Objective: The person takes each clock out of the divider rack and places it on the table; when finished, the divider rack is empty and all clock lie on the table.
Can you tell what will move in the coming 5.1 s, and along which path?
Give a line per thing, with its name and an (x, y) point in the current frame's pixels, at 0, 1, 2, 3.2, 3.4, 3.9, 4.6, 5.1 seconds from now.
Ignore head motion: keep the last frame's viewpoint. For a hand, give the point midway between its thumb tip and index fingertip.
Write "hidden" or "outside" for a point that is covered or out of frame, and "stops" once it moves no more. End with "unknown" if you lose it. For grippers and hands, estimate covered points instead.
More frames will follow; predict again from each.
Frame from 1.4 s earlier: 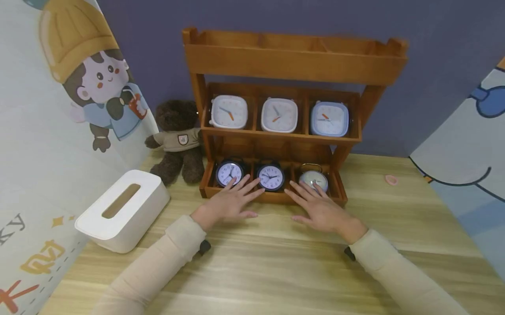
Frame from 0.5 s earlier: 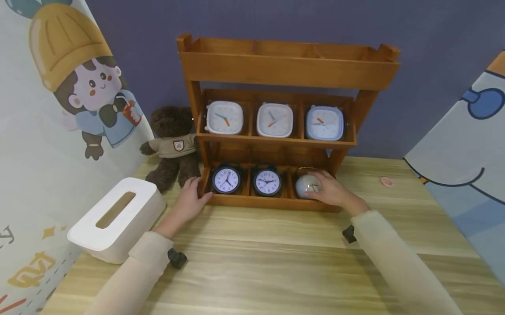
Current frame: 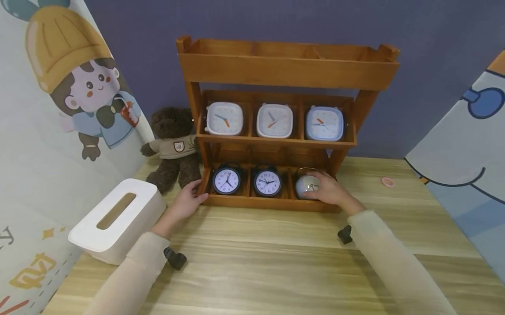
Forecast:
round silver alarm clock: (308, 186) (328, 184) (363, 180) (359, 176) stops
right hand: (308, 184) (329, 178) (364, 172) (363, 167) (362, 168) (324, 177) (272, 180) (261, 181)

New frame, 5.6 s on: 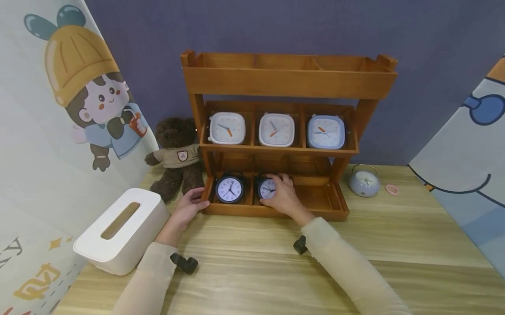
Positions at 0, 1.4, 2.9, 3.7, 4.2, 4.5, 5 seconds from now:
round black alarm clock: (271, 189) (363, 198) (367, 211) stops
right hand: (266, 189) (361, 193) (367, 207) (326, 190) (271, 187) (248, 186) (236, 189)

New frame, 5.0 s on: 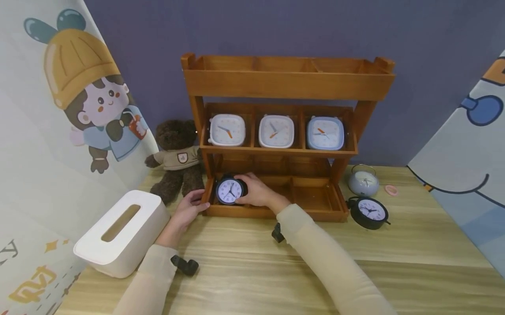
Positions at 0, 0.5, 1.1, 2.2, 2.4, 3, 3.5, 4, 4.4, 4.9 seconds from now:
round black alarm clock: (230, 191) (228, 191) (229, 190) (248, 188) (263, 194) (325, 213) (361, 239) (360, 242) stops
right hand: (236, 190) (231, 192) (231, 191) (250, 189) (266, 196) (331, 214) (367, 238) (366, 242) stops

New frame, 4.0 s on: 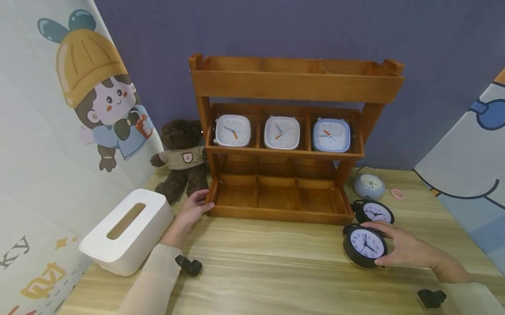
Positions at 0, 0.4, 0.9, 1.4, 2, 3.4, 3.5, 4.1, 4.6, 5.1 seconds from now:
square blue alarm clock: (331, 136) (331, 136) (331, 136) (331, 136) (331, 136) (330, 134) (330, 135) (335, 131) (334, 159) (330, 203)
right hand: (371, 245) (372, 245) (371, 246) (367, 219) (342, 150) (333, 131) (334, 130) (341, 127) (340, 156) (332, 200)

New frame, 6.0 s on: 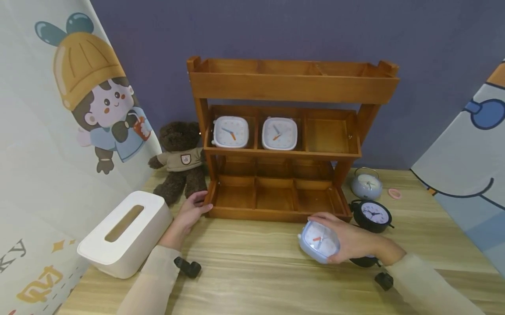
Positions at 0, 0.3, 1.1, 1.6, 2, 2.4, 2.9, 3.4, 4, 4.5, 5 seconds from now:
square white alarm clock: (279, 134) (279, 134) (279, 134) (279, 134) (279, 134) (279, 134) (278, 134) (278, 133) (278, 132) (279, 128) (275, 150)
right hand: (320, 241) (319, 242) (320, 241) (318, 230) (305, 189) (290, 146) (280, 136) (278, 131) (279, 129) (281, 126) (278, 149)

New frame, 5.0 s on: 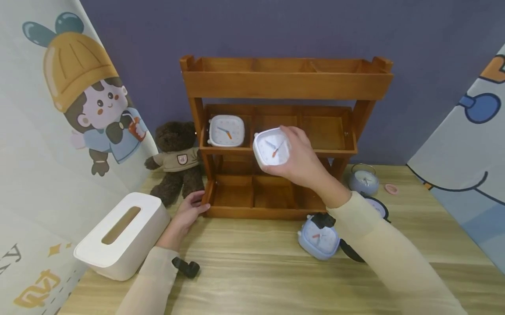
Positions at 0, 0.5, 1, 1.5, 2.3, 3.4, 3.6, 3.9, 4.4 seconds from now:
square white alarm clock: (271, 149) (275, 183) (273, 214) (268, 233) stops
right hand: (275, 147) (276, 183) (274, 215) (268, 234) (265, 239) (266, 232) (261, 215) (247, 178) (228, 135)

